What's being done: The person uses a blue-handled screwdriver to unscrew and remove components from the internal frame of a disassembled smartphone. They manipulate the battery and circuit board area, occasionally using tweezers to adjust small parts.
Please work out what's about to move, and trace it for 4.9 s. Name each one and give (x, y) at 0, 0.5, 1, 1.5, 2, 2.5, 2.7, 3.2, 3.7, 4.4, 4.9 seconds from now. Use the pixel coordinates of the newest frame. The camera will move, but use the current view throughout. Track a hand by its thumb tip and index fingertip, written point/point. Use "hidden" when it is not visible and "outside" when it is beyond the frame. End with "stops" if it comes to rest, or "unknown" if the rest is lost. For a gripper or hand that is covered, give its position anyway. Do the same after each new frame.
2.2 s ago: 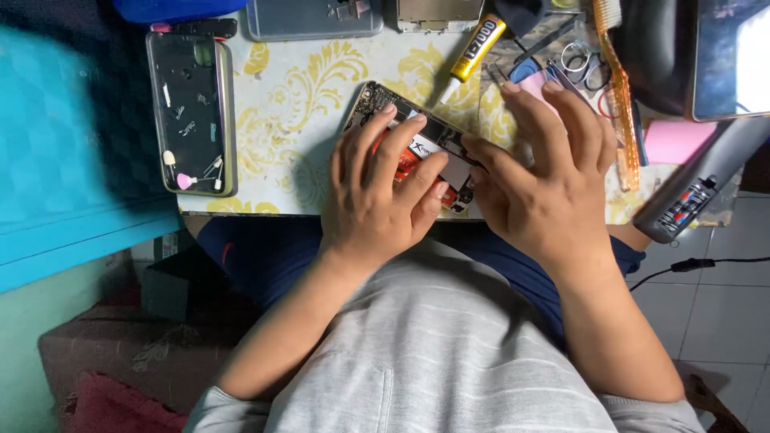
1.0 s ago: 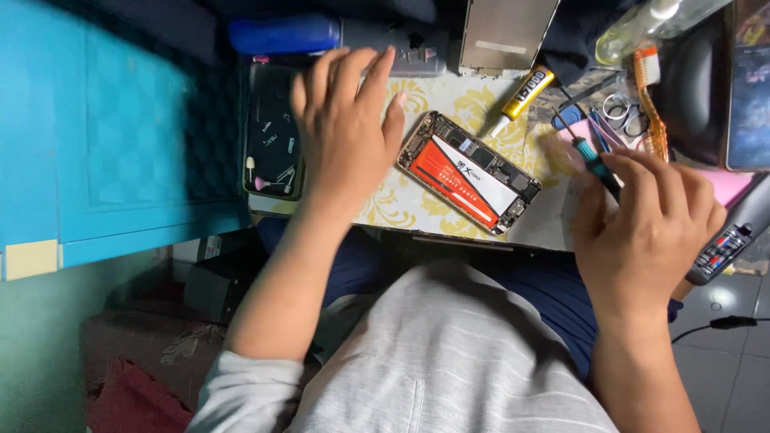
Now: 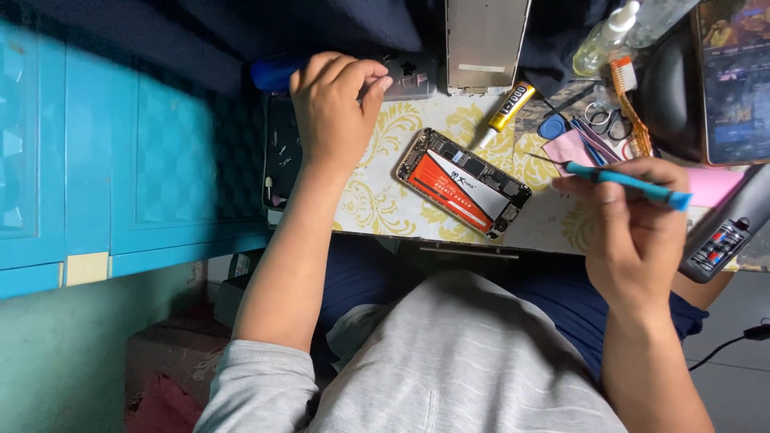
blue-handled screwdriver: (618, 179) (613, 174) (658, 220) (664, 222) (648, 226) (637, 223) (636, 214) (561, 164) (532, 160) (504, 159) (482, 160)
left hand: (385, 79)/(382, 76) (466, 151)/(446, 148) (502, 190)/(489, 192) (503, 189)/(500, 192) (504, 190)/(495, 190) (502, 189)/(496, 185) (499, 195)/(486, 166) (496, 232)/(485, 183) (498, 225)/(487, 174) (494, 221)/(483, 174) (490, 218)/(479, 169)
right hand: (608, 184)/(623, 174) (632, 183)/(640, 154) (603, 214)/(746, 236) (604, 213)/(754, 240) (599, 214)/(751, 243) (598, 209)/(753, 235) (598, 206)/(754, 231) (543, 167)/(622, 151) (532, 167)/(577, 146) (511, 165)/(530, 150) (497, 173)/(511, 158)

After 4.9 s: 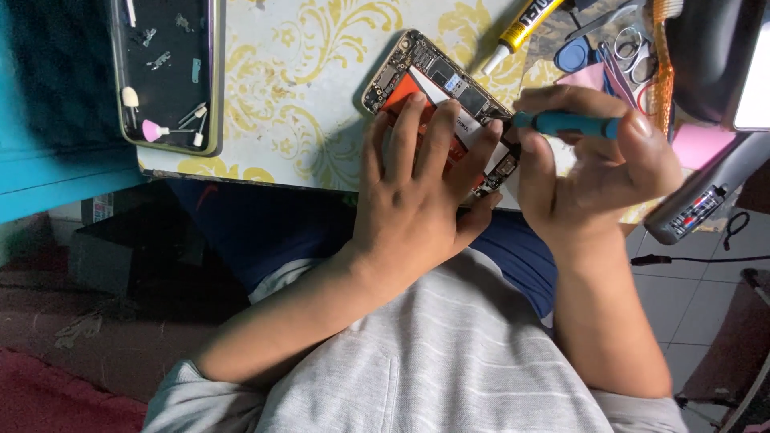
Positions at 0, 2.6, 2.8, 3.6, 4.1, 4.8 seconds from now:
blue-handled screwdriver: (557, 123) hidden (524, 97) (595, 106) (643, 88) (655, 105)

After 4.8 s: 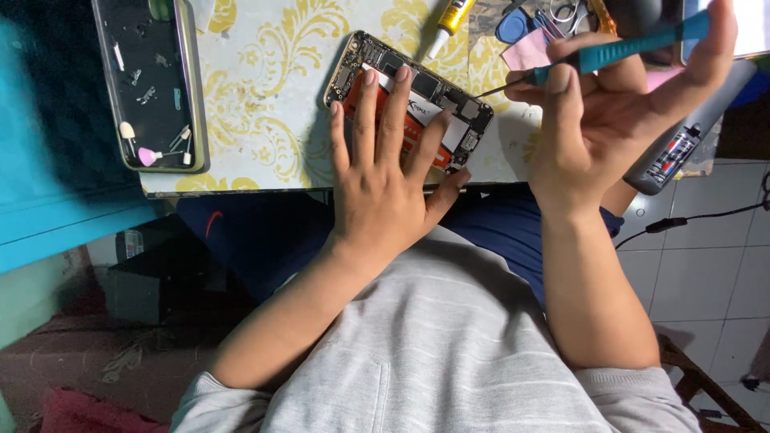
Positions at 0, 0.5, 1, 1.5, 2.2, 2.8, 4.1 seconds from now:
blue-handled screwdriver: (593, 58) (589, 60) (551, 45) (510, 47) (497, 57) (484, 65) hidden
left hand: (472, 170)/(451, 104) (466, 168)/(459, 89) (472, 154)/(451, 96) (467, 155)/(444, 94) (469, 160)/(447, 97) (467, 171)/(438, 109) (465, 173)/(445, 109)
right hand: (573, 58)/(713, 12) (560, 72)/(711, 21) (535, 68)/(634, 9) (505, 74)/(561, 12) (490, 82)/(543, 40) (465, 79)/(511, 48) (490, 83)/(532, 61)

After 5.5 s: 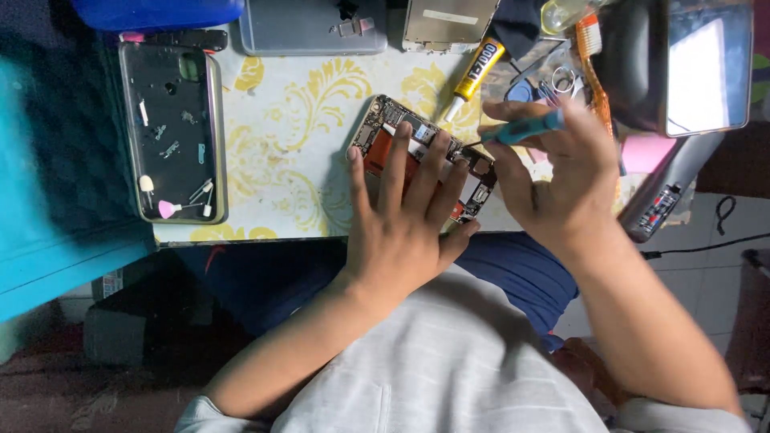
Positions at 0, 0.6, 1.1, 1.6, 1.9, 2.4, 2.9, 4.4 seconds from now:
blue-handled screwdriver: (515, 130) (540, 132) (535, 136) (515, 126) (527, 128) (531, 129) (530, 131) (505, 144)
right hand: (499, 149)/(557, 102) (522, 142)/(599, 121) (513, 151)/(590, 132) (516, 137)/(566, 104) (533, 141)/(587, 110) (520, 137)/(595, 118) (519, 137)/(589, 117) (495, 154)/(546, 130)

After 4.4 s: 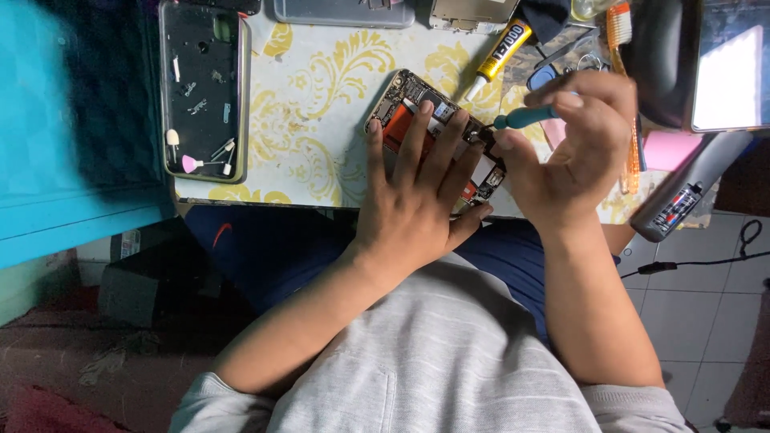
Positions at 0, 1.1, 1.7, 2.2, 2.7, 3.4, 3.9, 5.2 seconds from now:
blue-handled screwdriver: (521, 118) (526, 113) (633, 114) (599, 131) (575, 166) (531, 180) (540, 163) (554, 142)
pinkish metal tweezers: hidden hidden (589, 106) (592, 102) (551, 133) (520, 134) (524, 120) hidden
right hand: (510, 129)/(563, 103) (556, 116)/(591, 83) (639, 137)/(636, 84) (594, 143)/(602, 105) (573, 156)/(558, 135) (545, 124)/(536, 134) (551, 107)/(540, 125) (576, 139)/(536, 113)

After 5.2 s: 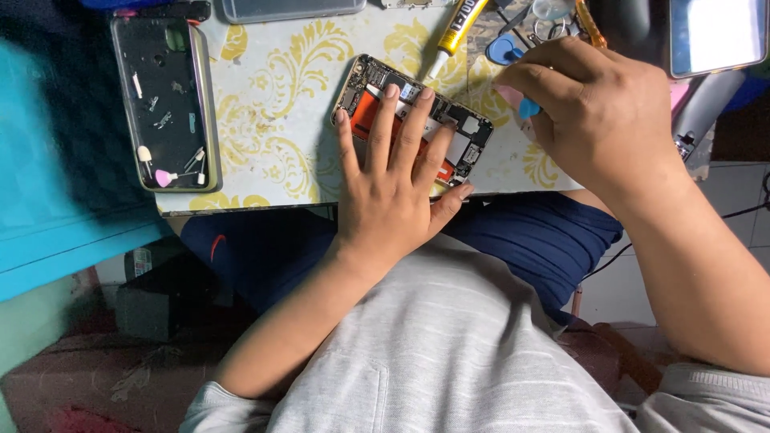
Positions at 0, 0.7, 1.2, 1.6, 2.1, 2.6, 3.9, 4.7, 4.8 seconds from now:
blue-handled screwdriver: (528, 108) (522, 116) (534, 115) (589, 135) (573, 137) (541, 138) (552, 139) (581, 107) (592, 110)
pinkish metal tweezers: hidden hidden (512, 76) (543, 80) (531, 81) stops
left hand: (477, 186)/(447, 128) (453, 131)/(453, 110) (456, 130)/(452, 113) (463, 130)/(451, 112) (459, 130)/(450, 111) (458, 130)/(449, 110) (468, 122)/(458, 111) (472, 126)/(450, 129) (472, 129)/(452, 130)
right hand: (551, 102)/(505, 80) (546, 99)/(510, 83) (518, 82)/(533, 73) (591, 96)/(561, 79) (549, 114)/(556, 133) (507, 125)/(514, 124) (531, 126)/(529, 131) (545, 103)/(690, 45) (540, 109)/(703, 47)

